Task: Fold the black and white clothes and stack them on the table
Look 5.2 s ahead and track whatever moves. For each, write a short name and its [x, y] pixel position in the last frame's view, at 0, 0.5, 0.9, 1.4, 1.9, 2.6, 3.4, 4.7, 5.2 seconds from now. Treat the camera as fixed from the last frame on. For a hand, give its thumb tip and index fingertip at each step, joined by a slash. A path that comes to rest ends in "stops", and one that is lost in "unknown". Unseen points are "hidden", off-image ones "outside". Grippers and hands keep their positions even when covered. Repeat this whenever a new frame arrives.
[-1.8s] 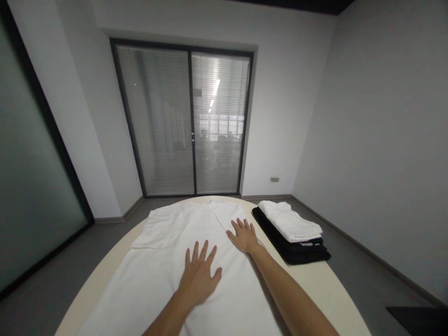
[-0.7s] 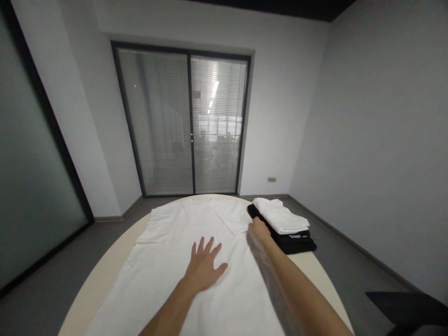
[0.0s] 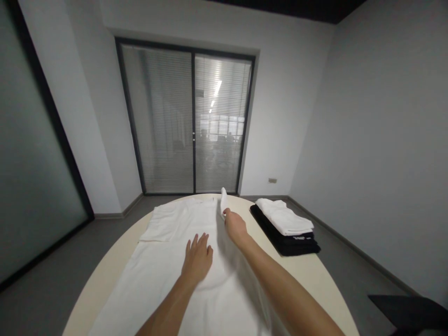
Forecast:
white T-shirt: [188, 261] [185, 262] [185, 263] [191, 259] [192, 249] [193, 253] [194, 258] [194, 259] [190, 259]
left hand: [207, 248]/[208, 235] [206, 249]/[208, 238] [208, 249]/[210, 241] [213, 239]/[212, 230] [214, 225]/[212, 219] [214, 241]/[216, 229] [218, 255]/[223, 247] [220, 248]/[222, 245] [220, 229]/[222, 230]
right hand: [229, 219]/[225, 214] [221, 244]/[219, 237] [216, 262]/[226, 264] [224, 266]/[223, 246] [224, 246]/[223, 232] unknown

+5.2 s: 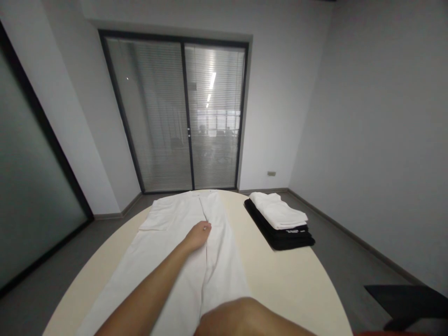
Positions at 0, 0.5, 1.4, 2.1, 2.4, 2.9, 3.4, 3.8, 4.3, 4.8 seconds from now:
white T-shirt: [181, 258] [180, 257] [184, 259] [182, 252] [182, 251] [180, 251] [180, 251] [193, 252] [206, 247] [208, 247]
left hand: [210, 225]/[212, 227] [207, 233]/[208, 226] [190, 250]/[191, 238] [186, 248]/[189, 238] [187, 248]/[189, 238] [186, 248]/[189, 237] [190, 250]/[192, 235] [203, 245]/[203, 231] [211, 237]/[210, 226] [170, 221]/[171, 220]

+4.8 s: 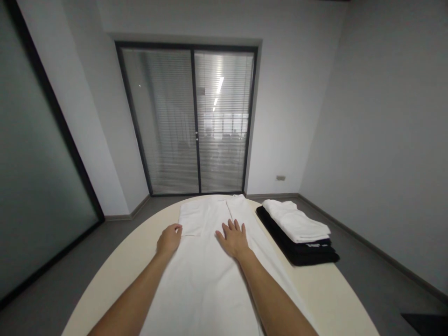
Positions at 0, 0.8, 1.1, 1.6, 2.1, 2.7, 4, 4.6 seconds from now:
white T-shirt: [220, 258] [220, 266] [220, 266] [221, 268] [237, 269] stops
left hand: [181, 229]/[182, 227] [187, 224]/[184, 222] [188, 224]/[185, 223] [187, 220]/[186, 231] [222, 218]/[220, 215] [230, 244]/[237, 243] [230, 245]/[226, 231] [224, 269]/[222, 247]
right hand: [217, 232]/[222, 225] [211, 242]/[213, 236] [167, 315]/[167, 301] outside outside outside outside [227, 282]/[222, 282]

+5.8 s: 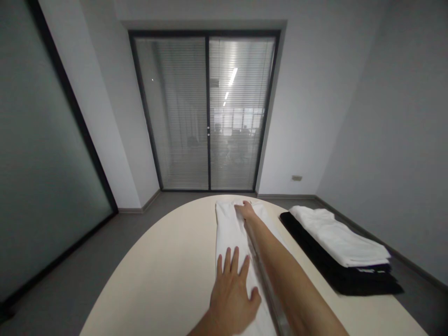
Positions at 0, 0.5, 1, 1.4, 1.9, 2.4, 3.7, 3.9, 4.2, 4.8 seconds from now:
white T-shirt: hidden [251, 267] [251, 267] [251, 267] [251, 267] [251, 267] [256, 284] [258, 283] [256, 277] [259, 289]
left hand: [255, 291]/[248, 256] [257, 290]/[251, 258] [256, 288]/[249, 258] [260, 291]/[253, 259] [257, 277]/[251, 250] [251, 253]/[250, 243] outside/[233, 332] outside/[236, 319] [245, 325]/[245, 314] outside

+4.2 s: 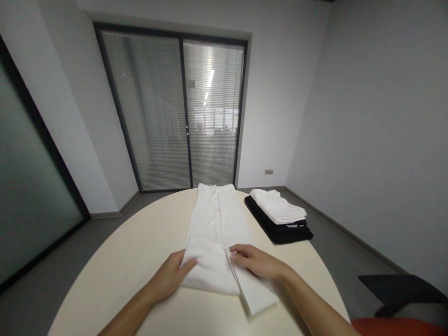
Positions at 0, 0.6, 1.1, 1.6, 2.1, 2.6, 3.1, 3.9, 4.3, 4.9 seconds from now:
white T-shirt: [220, 243] [220, 248] [217, 251] [218, 255] [218, 269] [220, 272] [221, 277] [220, 271] stops
left hand: [200, 259]/[204, 259] [195, 272]/[203, 271] [186, 239]/[190, 241] [190, 249]/[196, 245] [188, 270]/[199, 259] [196, 250]/[200, 247] [191, 248]/[197, 248] [190, 227]/[189, 221] [189, 226]/[186, 218] [192, 241]/[188, 229]
right hand: [232, 262]/[229, 259] [263, 313]/[255, 303] [247, 243]/[239, 235] [246, 255]/[240, 244] [250, 260]/[244, 261] [245, 241]/[241, 245] [250, 242]/[247, 244] [243, 222]/[243, 215] [239, 229]/[237, 221] [238, 233]/[239, 223]

